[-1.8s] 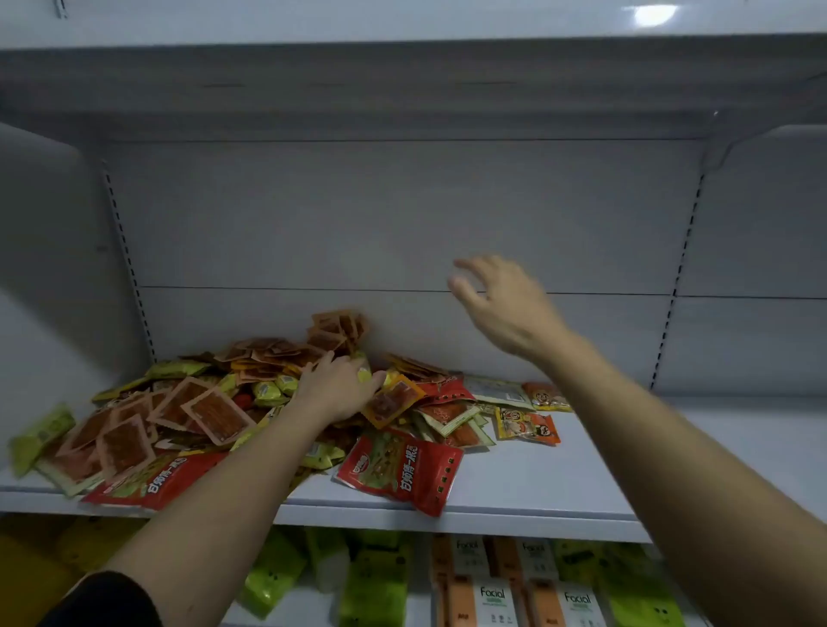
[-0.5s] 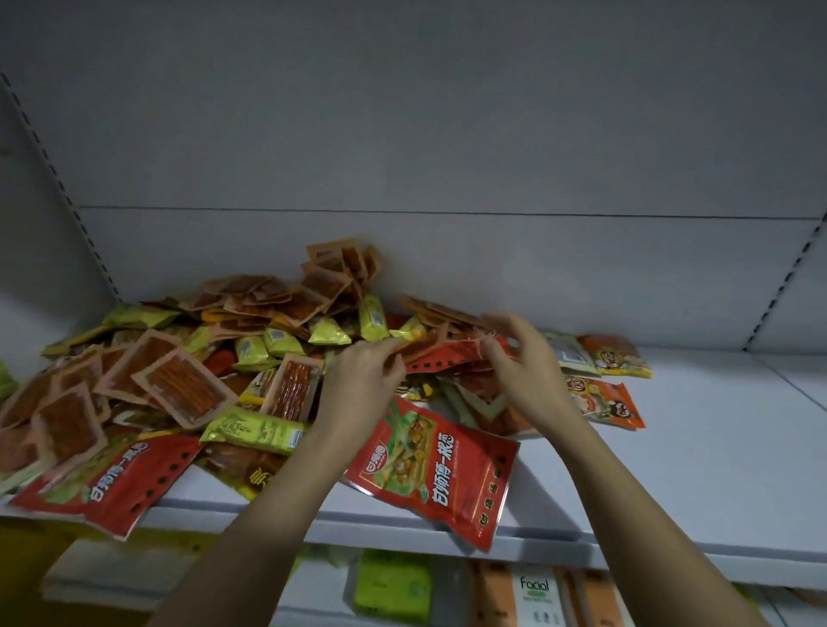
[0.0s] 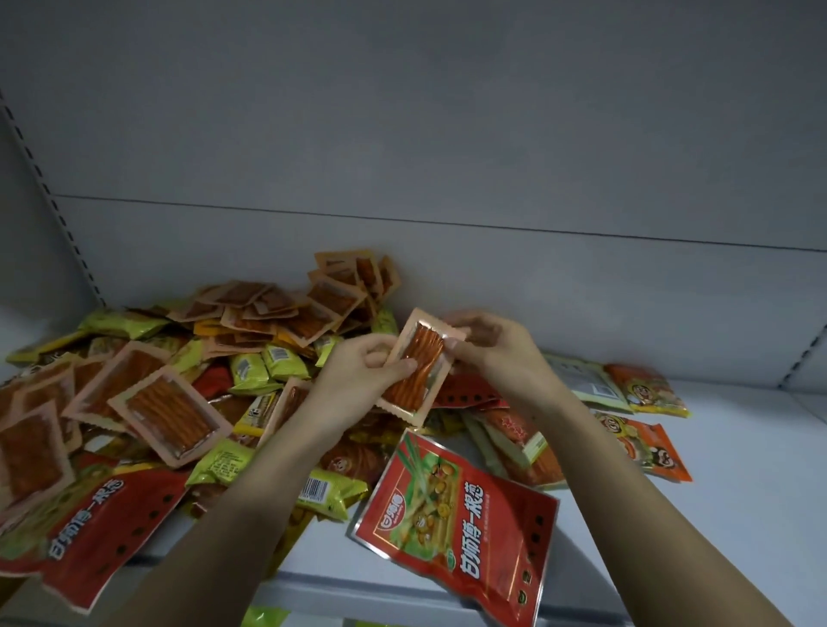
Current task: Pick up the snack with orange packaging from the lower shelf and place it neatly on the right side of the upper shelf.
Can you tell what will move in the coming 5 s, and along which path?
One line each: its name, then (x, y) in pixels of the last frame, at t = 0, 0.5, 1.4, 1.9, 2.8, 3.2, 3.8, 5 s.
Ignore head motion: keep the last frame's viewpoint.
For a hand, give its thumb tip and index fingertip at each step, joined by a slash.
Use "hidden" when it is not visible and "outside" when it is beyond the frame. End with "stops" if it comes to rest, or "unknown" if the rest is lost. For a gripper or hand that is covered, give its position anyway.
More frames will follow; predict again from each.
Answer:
orange spicy strip packet: (419, 366) (412, 318) (423, 309) (368, 289) (382, 286) (369, 291) (351, 295) (546, 375)
orange spicy strip packet: (470, 338) (468, 336) (452, 297) (400, 294) (408, 293) (388, 293) (371, 297) (573, 377)
orange spicy strip packet: hidden (459, 347) (455, 339) (453, 334) (443, 294) (418, 298) (400, 304) (603, 389)
orange spicy strip packet: hidden hidden hidden hidden hidden (471, 338) (474, 310) (661, 432)
left hand: (414, 360)/(418, 347) (409, 314)/(402, 300) (441, 290)/(432, 282) (396, 289)/(381, 262) (413, 278)/(389, 259) (421, 306)/(379, 273) (396, 316)/(363, 278) (613, 423)/(593, 369)
right hand: (450, 337)/(444, 323) (502, 353)/(486, 335) (485, 301)/(476, 301) (461, 332)/(458, 324) (463, 305)/(455, 304) (476, 299)/(470, 302) (488, 299)/(477, 300) (662, 422)/(673, 400)

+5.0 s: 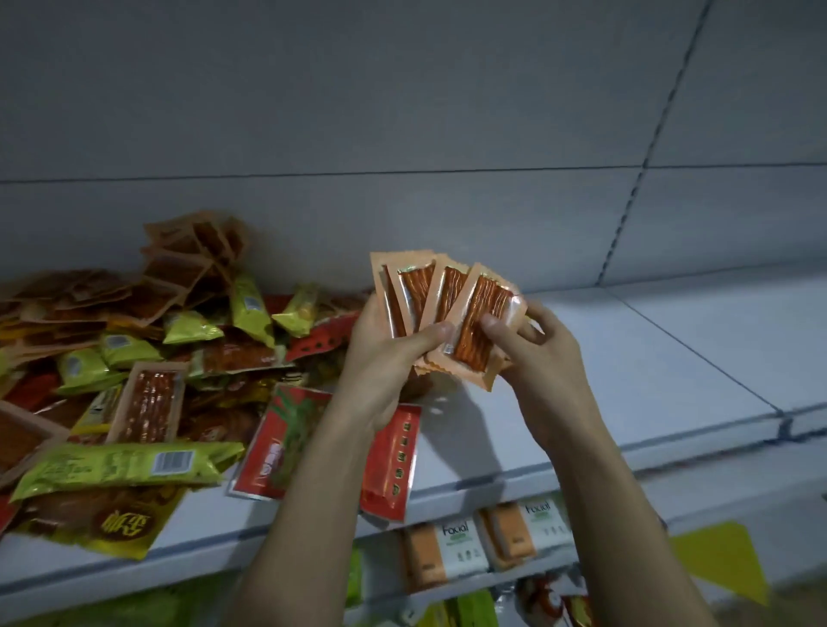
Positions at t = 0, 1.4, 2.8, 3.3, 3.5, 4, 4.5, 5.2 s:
orange spicy strip packet: (392, 300) outside outside outside outside outside outside outside
orange spicy strip packet: (416, 297) outside outside outside outside outside outside outside
orange spicy strip packet: (446, 305) outside outside outside outside outside outside outside
orange spicy strip packet: (481, 324) outside outside outside outside outside outside outside
left hand: (450, 329)/(431, 288) outside outside outside outside outside outside outside
right hand: (485, 318)/(497, 301) outside outside outside outside outside outside outside

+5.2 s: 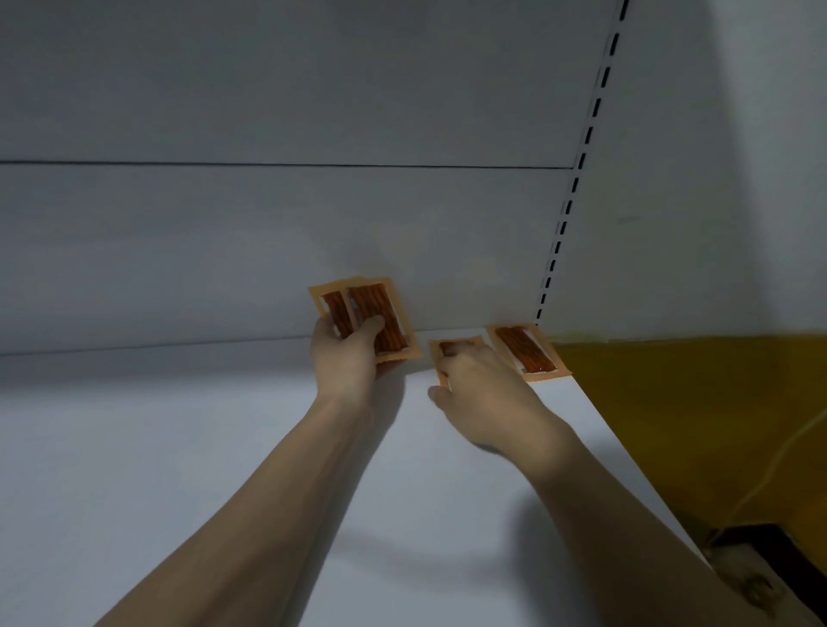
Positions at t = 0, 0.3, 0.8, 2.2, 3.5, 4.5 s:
orange spicy strip packet: (336, 315) (341, 316) (368, 316) (355, 337) (372, 358) hidden
orange spicy strip packet: (379, 318) (383, 319) (408, 323) (415, 357) (415, 357) hidden
left hand: (378, 322)/(367, 305) (383, 323)/(373, 306) (410, 325)/(399, 312) (357, 332)/(329, 312) (385, 345)/(391, 341) unknown
right hand: (431, 379)/(443, 374) (427, 370)/(438, 348) (441, 323)/(444, 301) (436, 334)/(433, 338) (478, 337)/(478, 323) unknown

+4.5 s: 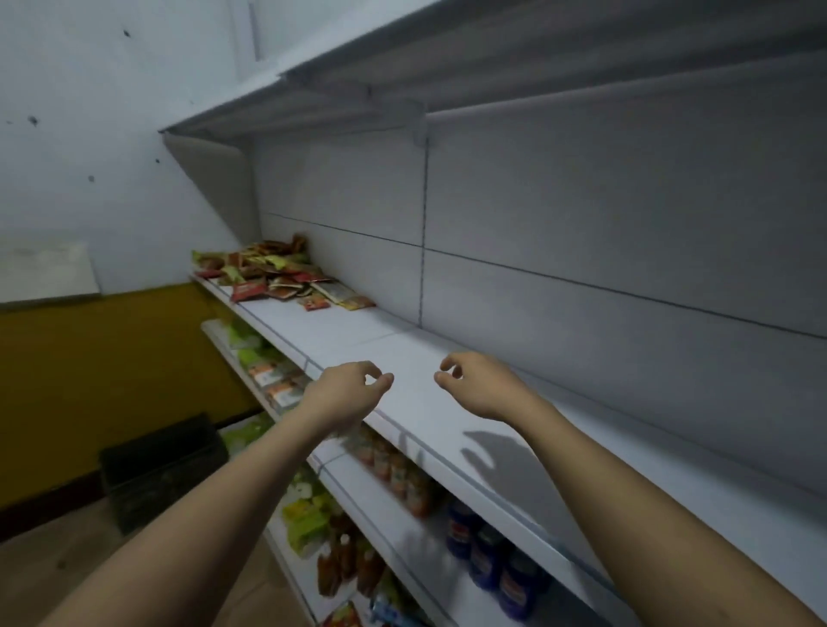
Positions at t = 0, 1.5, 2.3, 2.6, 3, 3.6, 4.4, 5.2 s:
orange spicy strip packet: hidden (226, 259) (226, 259) (228, 260) (219, 249) (232, 238) (246, 228) (243, 232)
left hand: (394, 372)/(383, 378) (161, 267)/(165, 271) (209, 256)/(212, 254) (224, 259)/(218, 256) (215, 245)/(219, 246) (229, 237)/(232, 234) (242, 220)/(248, 224) (244, 234)/(247, 227)
right hand: (435, 371)/(440, 369) (178, 269)/(184, 273) (227, 254)/(229, 255) (232, 255)/(231, 255) (233, 243)/(232, 243) (255, 234)/(258, 238) (262, 227)/(259, 226) (269, 247)/(281, 250)

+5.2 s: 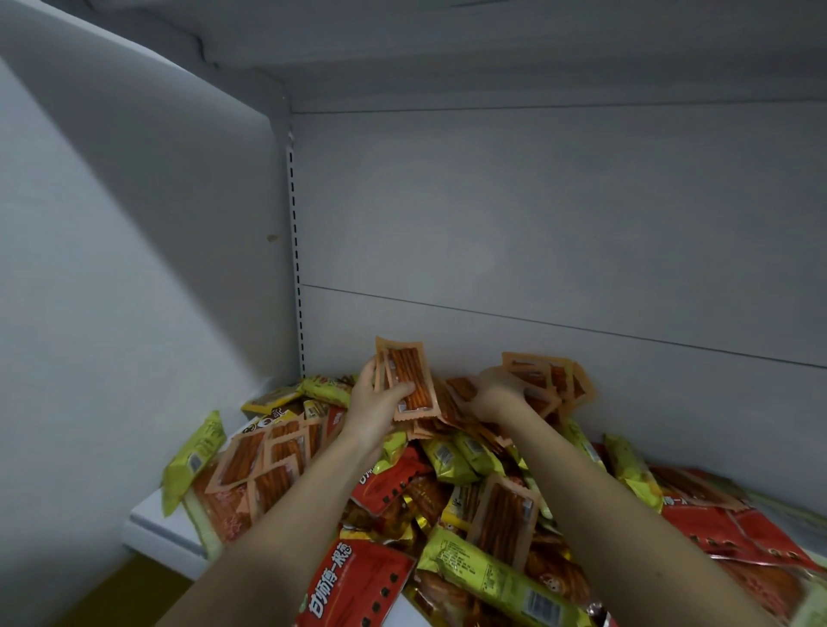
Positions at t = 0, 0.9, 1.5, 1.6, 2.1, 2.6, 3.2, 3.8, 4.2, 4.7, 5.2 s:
orange spicy strip packet: (388, 375) (380, 388) (401, 393) (393, 393) (390, 388) (408, 396) (545, 455) outside outside hidden hidden
orange spicy strip packet: (410, 380) (412, 393) (425, 398) (417, 397) (414, 390) (434, 397) (576, 457) outside hidden hidden hidden
orange spicy strip packet: (465, 394) (481, 386) (452, 408) (448, 407) (445, 400) (462, 408) (610, 473) outside hidden hidden hidden
orange spicy strip packet: hidden hidden (567, 384) (567, 384) (564, 382) (530, 372) (659, 501) hidden hidden hidden hidden
left hand: (414, 386)/(401, 356) (412, 397)/(396, 372) (444, 420)/(417, 379) (437, 419)/(411, 379) (433, 413)/(409, 376) (445, 417)/(433, 388) (623, 516)/(582, 457) outside unknown
right hand: (452, 400)/(473, 396) (489, 385)/(502, 372) (465, 408)/(472, 424) (489, 397)/(487, 416) (544, 393)/(557, 387) (550, 403)/(561, 379) (641, 543)/(666, 542) unknown

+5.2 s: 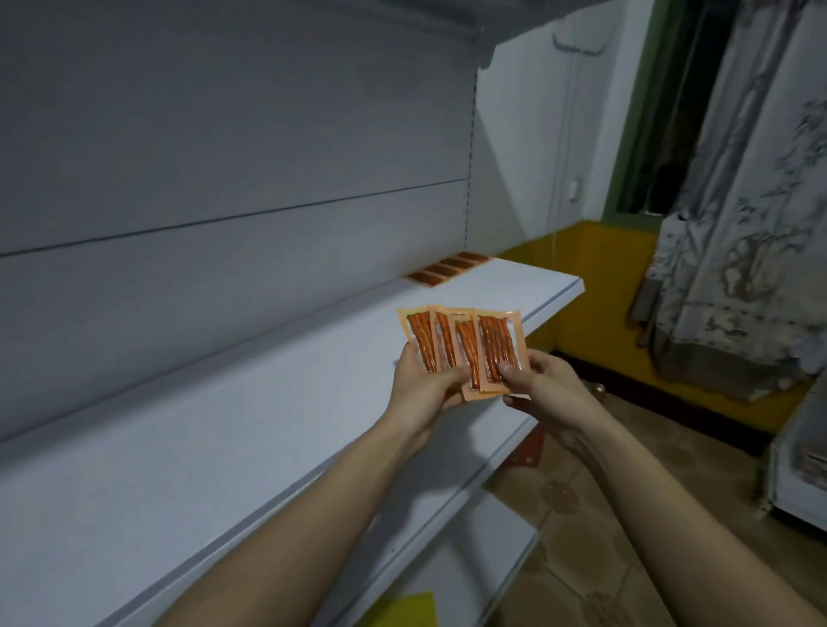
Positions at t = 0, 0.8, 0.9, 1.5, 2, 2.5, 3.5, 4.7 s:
orange spicy strip packet: (420, 340) (492, 273) (488, 265) (490, 252) (488, 254) (487, 251) (470, 267) (454, 275)
orange spicy strip packet: (446, 341) (507, 274) (502, 266) (498, 254) (495, 255) (494, 252) (482, 271) (487, 273)
orange spicy strip packet: (468, 350) (521, 278) (514, 269) (505, 259) (501, 261) (504, 260) stops
orange spicy strip packet: (499, 348) (553, 277) (554, 268) (508, 266) stops
left hand: (465, 374)/(450, 342) (528, 282)/(508, 272) (520, 275)/(504, 265) (509, 260)/(495, 249) (503, 265)/(492, 252) (508, 262)/(492, 255) (483, 274)/(473, 269) (461, 276)/(450, 273)
right hand: (500, 363)/(493, 360) (560, 277)/(557, 275) (561, 267)/(561, 255) (514, 265)/(502, 264) (514, 267)/(501, 258) (509, 257)/(504, 243) (510, 277)/(495, 272) (487, 282)/(474, 285)

